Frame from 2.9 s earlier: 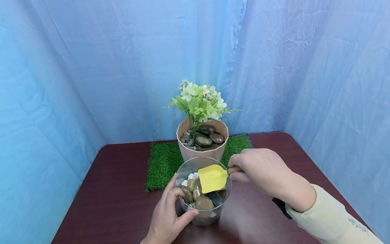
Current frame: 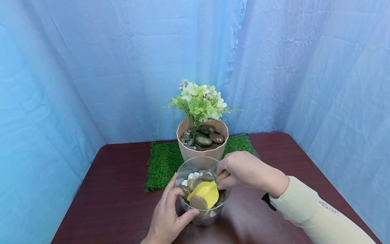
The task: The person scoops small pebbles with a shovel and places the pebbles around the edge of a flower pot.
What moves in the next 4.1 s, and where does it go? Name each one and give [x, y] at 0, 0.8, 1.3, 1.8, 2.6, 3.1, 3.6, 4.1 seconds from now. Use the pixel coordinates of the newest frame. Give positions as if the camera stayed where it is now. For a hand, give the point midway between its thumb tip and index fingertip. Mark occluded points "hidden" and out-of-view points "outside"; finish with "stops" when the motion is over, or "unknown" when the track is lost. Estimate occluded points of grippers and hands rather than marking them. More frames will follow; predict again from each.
yellow shovel with wooden handle: [207, 192] [203, 192] [199, 189] [198, 184] [201, 176] [206, 169] [213, 155] [223, 141]
round tan-brown pebble: [198, 203] [192, 201] [189, 197] [187, 189] [190, 180] [195, 172] [202, 157] [212, 142]
right hand: [222, 184] [216, 183] [214, 181] [213, 179] [218, 172] [225, 165] [233, 153] [240, 140]

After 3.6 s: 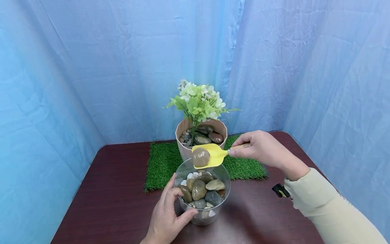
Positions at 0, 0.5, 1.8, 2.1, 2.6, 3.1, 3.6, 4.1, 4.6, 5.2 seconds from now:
yellow shovel with wooden handle: [211, 155] [221, 140] [233, 134] [233, 134] [233, 133] [232, 133] [231, 134] [222, 141] [216, 158] [213, 168]
round tan-brown pebble: [200, 157] [210, 142] [222, 134] [223, 135] [221, 135] [206, 148] stops
right hand: [231, 152] [239, 139] [248, 133] [248, 133] [249, 133] [248, 134] [247, 133] [241, 141] [236, 155] [231, 164]

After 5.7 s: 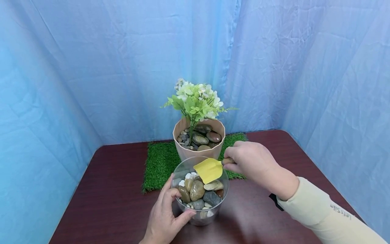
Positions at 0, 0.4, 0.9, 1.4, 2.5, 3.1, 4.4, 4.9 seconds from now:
yellow shovel with wooden handle: [210, 169] [206, 172] [202, 175] [203, 181] [202, 190] [202, 190] [195, 183] [197, 175]
glossy olive-brown pebble: [197, 190] [197, 190] [195, 195] [194, 199] [191, 199] [190, 198] [181, 188] [183, 178]
right hand: [228, 163] [226, 163] [220, 168] [223, 172] [218, 180] [218, 181] [210, 179] [215, 171]

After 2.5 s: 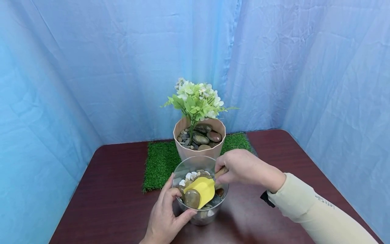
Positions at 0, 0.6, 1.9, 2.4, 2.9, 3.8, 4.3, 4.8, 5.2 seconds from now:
yellow shovel with wooden handle: [203, 189] [202, 190] [195, 183] [197, 175] [204, 156] [204, 140] [198, 142] [194, 141] [195, 140]
glossy olive-brown pebble: [192, 199] [190, 198] [181, 188] [183, 178] [188, 157] [190, 138] [184, 141] [182, 142] [181, 142]
right hand: [219, 180] [219, 180] [211, 178] [215, 171] [221, 155] [219, 140] [213, 142] stops

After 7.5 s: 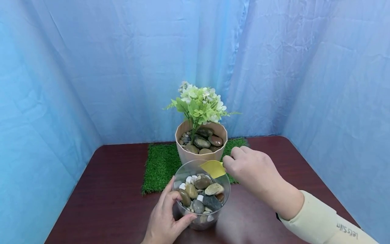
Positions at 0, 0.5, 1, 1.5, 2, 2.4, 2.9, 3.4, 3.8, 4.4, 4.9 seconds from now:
yellow shovel with wooden handle: [215, 168] [217, 173] [217, 174] [216, 174] [216, 179] [215, 179] [209, 181] [209, 184] [204, 188] [203, 191] [202, 194]
cream oval pebble: [214, 189] [213, 189] [210, 191] [208, 192] [206, 192] [202, 190] [194, 193] [194, 195] [189, 201] stops
right hand: [239, 163] [240, 164] [236, 169] [236, 166] [237, 170] [239, 171] [231, 175] [227, 178] [222, 181] [221, 183] [219, 185]

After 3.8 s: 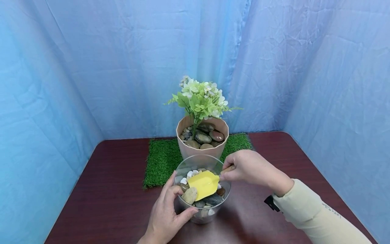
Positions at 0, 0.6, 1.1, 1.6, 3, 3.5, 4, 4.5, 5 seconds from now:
yellow shovel with wooden handle: [205, 184] [204, 187] [203, 189] [202, 190] [201, 176] [202, 167] [201, 151] [202, 142] [199, 140]
cream oval pebble: [190, 196] [191, 197] [190, 198] [192, 199] [188, 179] [188, 167] [188, 150] [190, 140] [189, 136]
right hand: [223, 177] [222, 179] [220, 180] [219, 182] [220, 174] [222, 168] [220, 153] [219, 146] [213, 143]

